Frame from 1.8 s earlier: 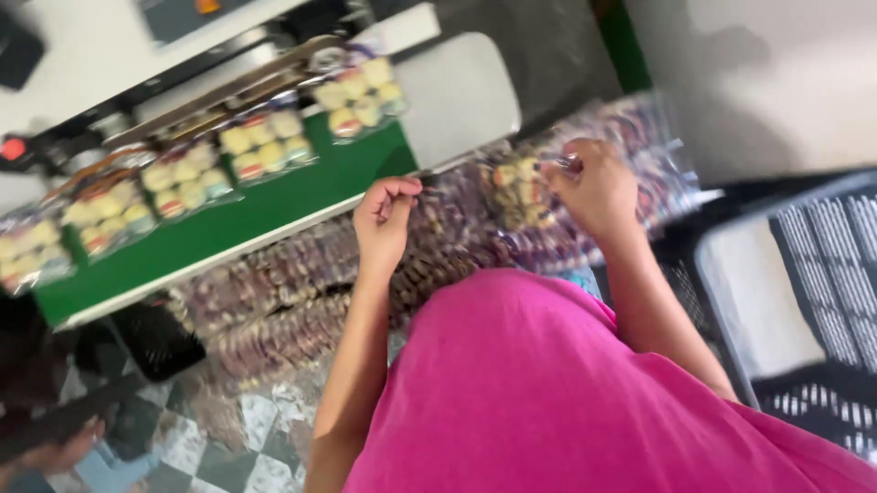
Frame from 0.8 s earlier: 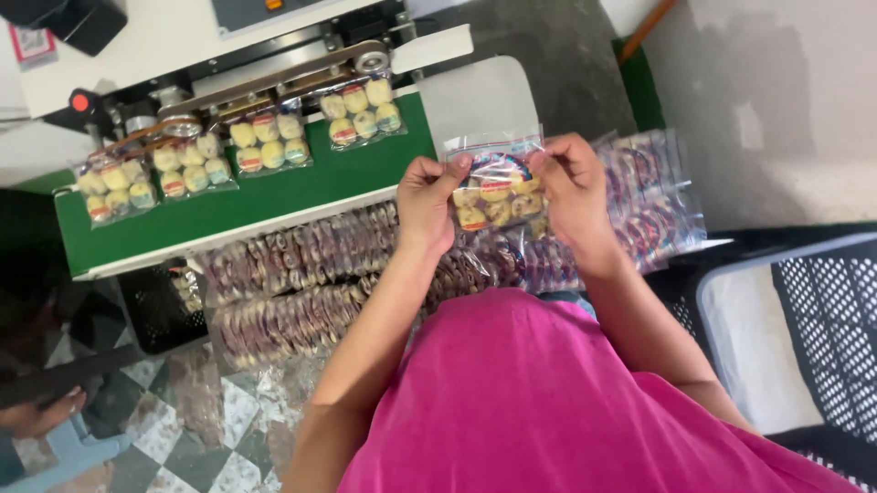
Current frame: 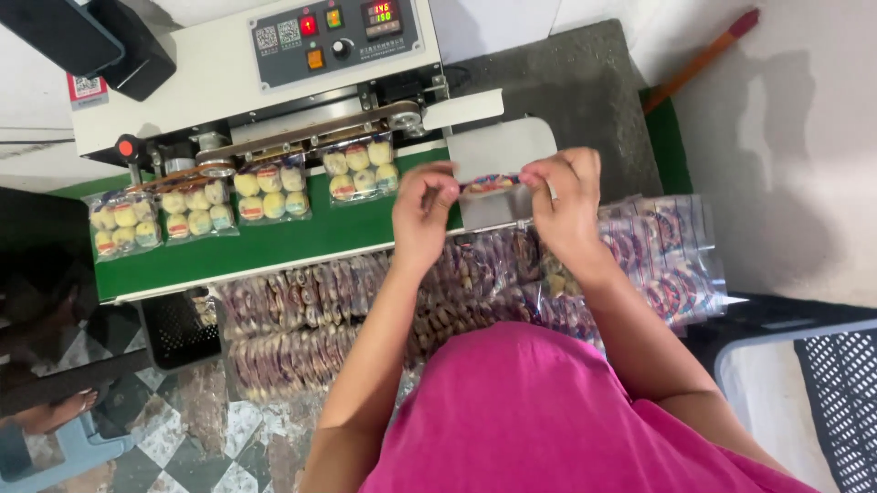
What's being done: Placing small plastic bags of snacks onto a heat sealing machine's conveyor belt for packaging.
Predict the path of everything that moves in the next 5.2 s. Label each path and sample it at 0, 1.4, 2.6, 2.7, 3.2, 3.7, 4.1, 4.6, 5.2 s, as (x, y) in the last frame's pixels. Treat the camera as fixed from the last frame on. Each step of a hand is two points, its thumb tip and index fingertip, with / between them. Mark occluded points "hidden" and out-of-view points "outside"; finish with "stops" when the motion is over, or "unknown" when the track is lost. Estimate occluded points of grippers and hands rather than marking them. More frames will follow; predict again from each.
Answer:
clear plastic bag of yellow snacks: (489, 185) (350, 184) stops
clear plastic bag of yellow snacks: hidden (597, 275) (510, 255) (498, 243) (472, 154) (424, 145) (353, 169) stops
clear plastic bag of yellow snacks: hidden hidden hidden hidden hidden hidden (619, 272) (685, 317) (575, 339)
left hand: (456, 184)/(456, 187) (365, 206)/(372, 207) (461, 219)/(467, 204) (461, 224)/(455, 194) (436, 138)/(421, 145) (382, 206)/(391, 211) (376, 212)/(384, 216) (442, 237)/(455, 241) (476, 220)/(458, 229)
right hand: (525, 171)/(527, 173) (584, 269)/(626, 257) (542, 216)/(535, 203) (518, 228)/(522, 197) (504, 120)/(506, 121) (464, 106)/(474, 108) (607, 255)/(631, 240) (612, 263)/(624, 261) (551, 210)/(571, 215)

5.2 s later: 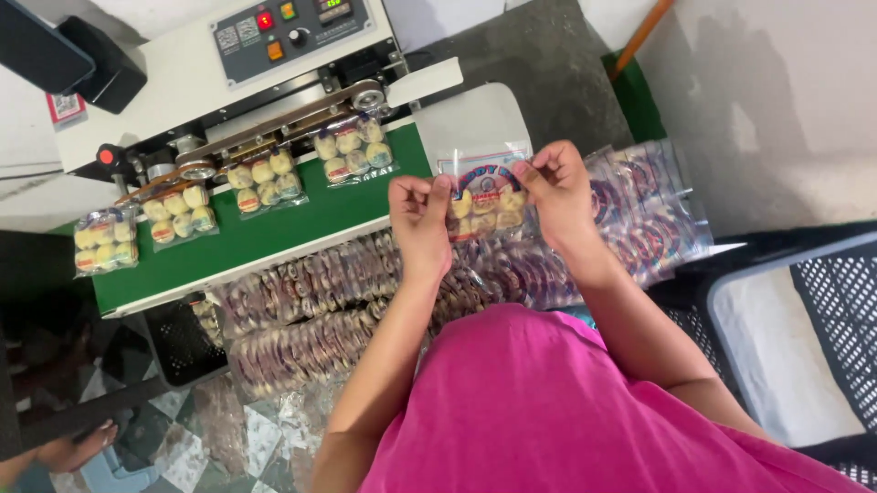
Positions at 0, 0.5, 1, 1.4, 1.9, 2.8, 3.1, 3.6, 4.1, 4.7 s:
clear plastic bag of yellow snacks: (486, 196) (432, 133) (416, 82) (386, 106) (320, 137) stops
clear plastic bag of yellow snacks: hidden hidden hidden hidden (577, 202) (491, 201) (462, 181) (449, 139) (405, 115) (392, 124)
left hand: (443, 178)/(428, 189) (411, 155)/(409, 143) (391, 120)/(377, 118) (364, 185)/(364, 179) (355, 184)/(350, 179) (453, 183)/(435, 193) (419, 180)/(423, 169) (404, 113)/(392, 125) (369, 172)/(372, 173) (353, 178)/(353, 178)
right hand: (518, 163)/(538, 165) (479, 137)/(474, 125) (461, 68)/(462, 71) (441, 83)/(446, 82) (596, 215)/(622, 198) (520, 167)/(530, 169) (491, 165)/(485, 154) (478, 101)/(480, 105) (421, 69)/(437, 82) (617, 195)/(642, 183)

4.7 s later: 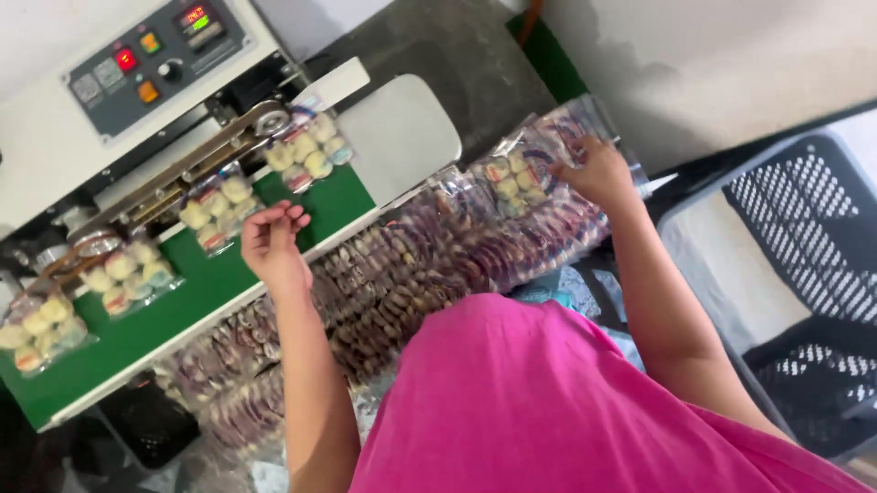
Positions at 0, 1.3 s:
clear plastic bag of yellow snacks: (523, 175) (385, 180)
left hand: (281, 214)/(280, 215) (353, 195)/(343, 174)
right hand: (552, 166)/(573, 147) (414, 171)/(406, 143)

